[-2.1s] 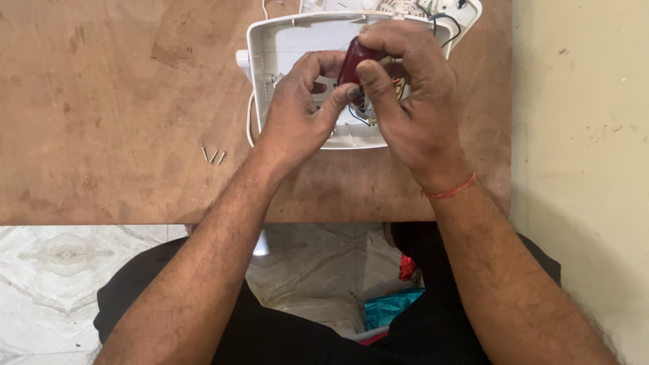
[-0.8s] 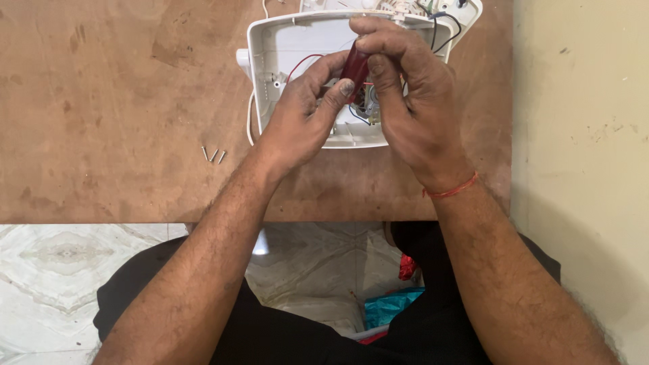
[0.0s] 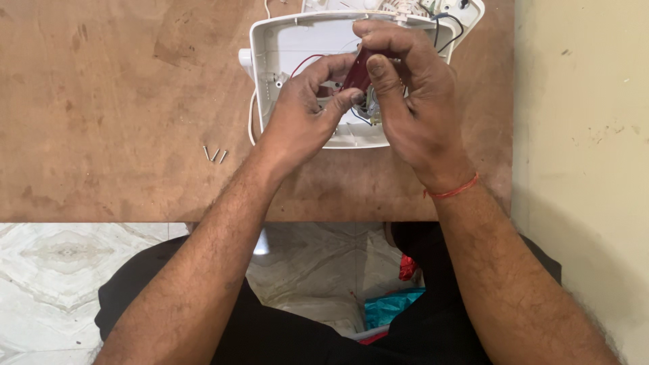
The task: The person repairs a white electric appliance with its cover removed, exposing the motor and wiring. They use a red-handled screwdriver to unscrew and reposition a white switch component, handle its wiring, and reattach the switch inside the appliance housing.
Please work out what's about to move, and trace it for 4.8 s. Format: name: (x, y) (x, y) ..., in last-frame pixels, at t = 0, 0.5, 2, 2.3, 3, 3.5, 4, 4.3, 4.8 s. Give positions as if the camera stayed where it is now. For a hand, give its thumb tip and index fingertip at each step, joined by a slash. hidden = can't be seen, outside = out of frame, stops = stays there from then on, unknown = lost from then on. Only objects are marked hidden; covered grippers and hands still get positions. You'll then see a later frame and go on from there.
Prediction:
red-handled screwdriver: (356, 77) (357, 75) (365, 80) (367, 81) (359, 86) (356, 90) (353, 92) (361, 83) (351, 94)
left hand: (362, 93)/(360, 58) (357, 85)/(362, 54) (366, 89)/(367, 63) (369, 90)/(372, 62) (368, 97)/(376, 66) (371, 101)/(366, 66) (372, 104)/(357, 74) (365, 92)/(371, 65) (376, 104)/(362, 59)
right hand: (369, 61)/(368, 49) (370, 60)/(367, 42) (380, 56)/(362, 51) (376, 57)/(361, 39) (369, 63)/(364, 42) (365, 67)/(360, 44) (360, 75)/(352, 44) (366, 63)/(363, 40) (356, 68)/(351, 42)

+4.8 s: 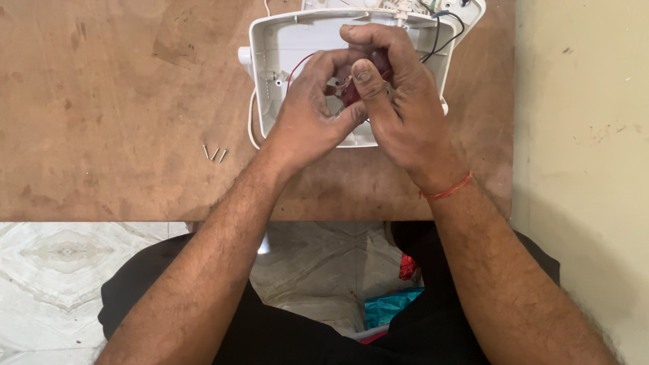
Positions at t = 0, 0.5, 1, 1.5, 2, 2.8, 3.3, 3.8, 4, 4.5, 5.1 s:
red-handled screwdriver: (351, 92) (352, 88) (359, 82) (353, 84) (350, 89) (362, 85) (361, 80) stops
left hand: (376, 103)/(362, 58) (369, 98)/(362, 65) (369, 90)/(371, 60) (367, 94)/(369, 63) (371, 99)/(359, 67) (313, 107)/(322, 88) (310, 119)/(323, 109) stops
right hand: (356, 66)/(351, 40) (358, 68)/(353, 42) (365, 61)/(359, 37) (362, 68)/(361, 33) (353, 70)/(356, 36) (350, 69)/(373, 28) (364, 64)/(381, 10) (371, 63)/(380, 17) stops

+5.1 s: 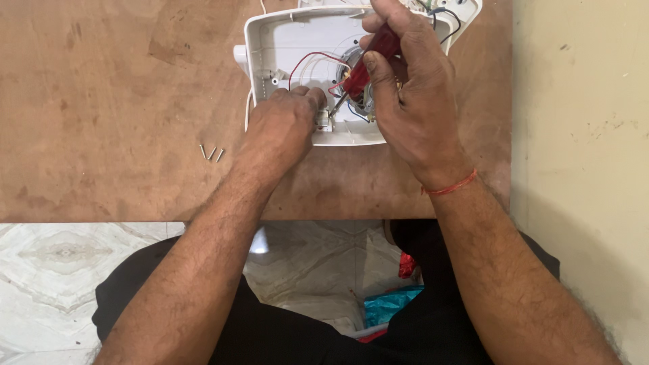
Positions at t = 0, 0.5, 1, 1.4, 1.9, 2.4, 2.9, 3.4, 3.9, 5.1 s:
red-handled screwdriver: (358, 78) (357, 79) (347, 88) (352, 86) (359, 78) (342, 65) (305, 66) (294, 71) stops
left hand: (303, 117)/(316, 106) (305, 116)/(315, 107) (309, 114)/(315, 110) (307, 118)/(317, 110) (309, 117)/(321, 107) (339, 96)/(331, 58) (314, 87)/(305, 50) (307, 87)/(297, 45) (306, 91)/(294, 48) (306, 91)/(296, 51)
right hand: (372, 60)/(376, 13) (364, 63)/(372, 16) (349, 72)/(352, 35) (357, 71)/(361, 30) (365, 59)/(375, 20) (357, 42)/(376, 5) (316, 52)/(322, 7) (292, 65)/(292, 30) (288, 65)/(291, 30) (287, 67)/(289, 34)

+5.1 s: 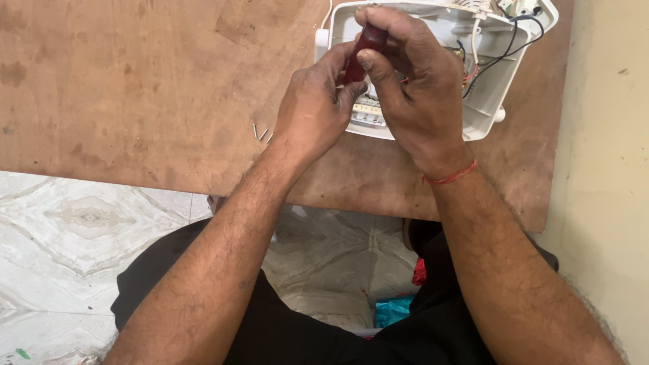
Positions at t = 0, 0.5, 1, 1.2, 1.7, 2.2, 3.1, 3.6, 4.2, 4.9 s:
left hand: (362, 84)/(359, 44) (366, 82)/(361, 43) (366, 80)/(356, 56) (371, 82)/(354, 64) (367, 82)/(364, 49) (370, 82)/(367, 54) (378, 80)/(366, 30) (376, 78)/(368, 36) (369, 78)/(367, 39) (373, 81)/(357, 61)
right hand: (360, 55)/(370, 23) (363, 53)/(374, 18) (359, 56)/(376, 17) (350, 60)/(375, 26) (365, 57)/(371, 28) (360, 57)/(366, 33) (367, 54)/(365, 34) (367, 52)/(366, 37) (366, 51)/(366, 37) (365, 63)/(362, 46)

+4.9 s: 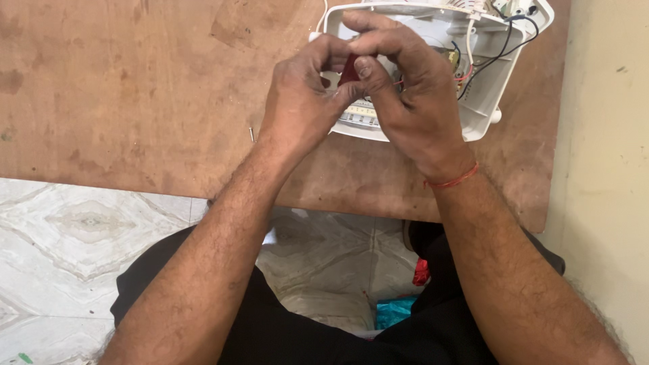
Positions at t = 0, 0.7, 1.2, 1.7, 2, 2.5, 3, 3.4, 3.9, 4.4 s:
red-handled screwdriver: (349, 69) (345, 61) (346, 60) (344, 59) (343, 56) (326, 43) (268, 62) (308, 93) (344, 199) (344, 199)
white push-button switch block: (360, 115) (361, 112) (361, 112) (360, 112) (360, 111) (369, 106) (371, 108) (380, 121) (390, 141) (373, 158)
left hand: (369, 83)/(353, 63) (371, 74)/(333, 63) (371, 72)/(333, 64) (372, 72)/(332, 62) (374, 69)/(332, 59) (358, 45)/(320, 48) (256, 9)/(259, 23) (337, 83)/(334, 95) (358, 157)/(358, 162) (361, 163)/(355, 174)
right hand: (360, 65)/(356, 49) (359, 119)/(364, 87) (363, 126)/(360, 97) (365, 126)/(359, 97) (369, 121)/(360, 95) (374, 121)/(369, 94) (379, 125)/(376, 95) (382, 139)/(379, 95) (388, 159)/(398, 99) (379, 183)/(380, 123)

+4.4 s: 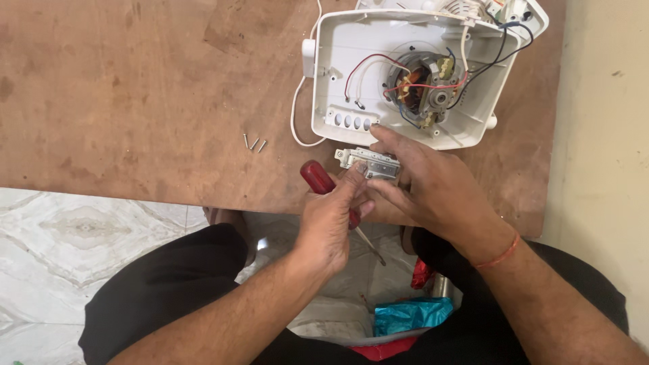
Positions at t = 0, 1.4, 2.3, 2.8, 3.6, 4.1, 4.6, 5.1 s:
red-handled screwdriver: (341, 205) (316, 193) (316, 195) (326, 192) (349, 195) (348, 190) (346, 188) (341, 188)
white push-button switch block: (369, 163) (344, 159) (346, 162) (369, 174) (386, 207) (378, 203) (375, 201) (371, 198)
left hand: (357, 168)/(351, 179) (337, 160)/(340, 159) (341, 164)/(342, 168) (356, 166)/(359, 178) (386, 188)/(380, 203) (381, 188)/(374, 198) (381, 187)/(376, 194) (377, 179)/(372, 192)
right hand: (375, 189)/(376, 129) (382, 159)/(368, 157) (374, 167)/(367, 158) (410, 128)/(394, 138) (380, 163)/(373, 175) (377, 164)/(370, 176) (373, 162)/(367, 172) (371, 165)/(368, 173)

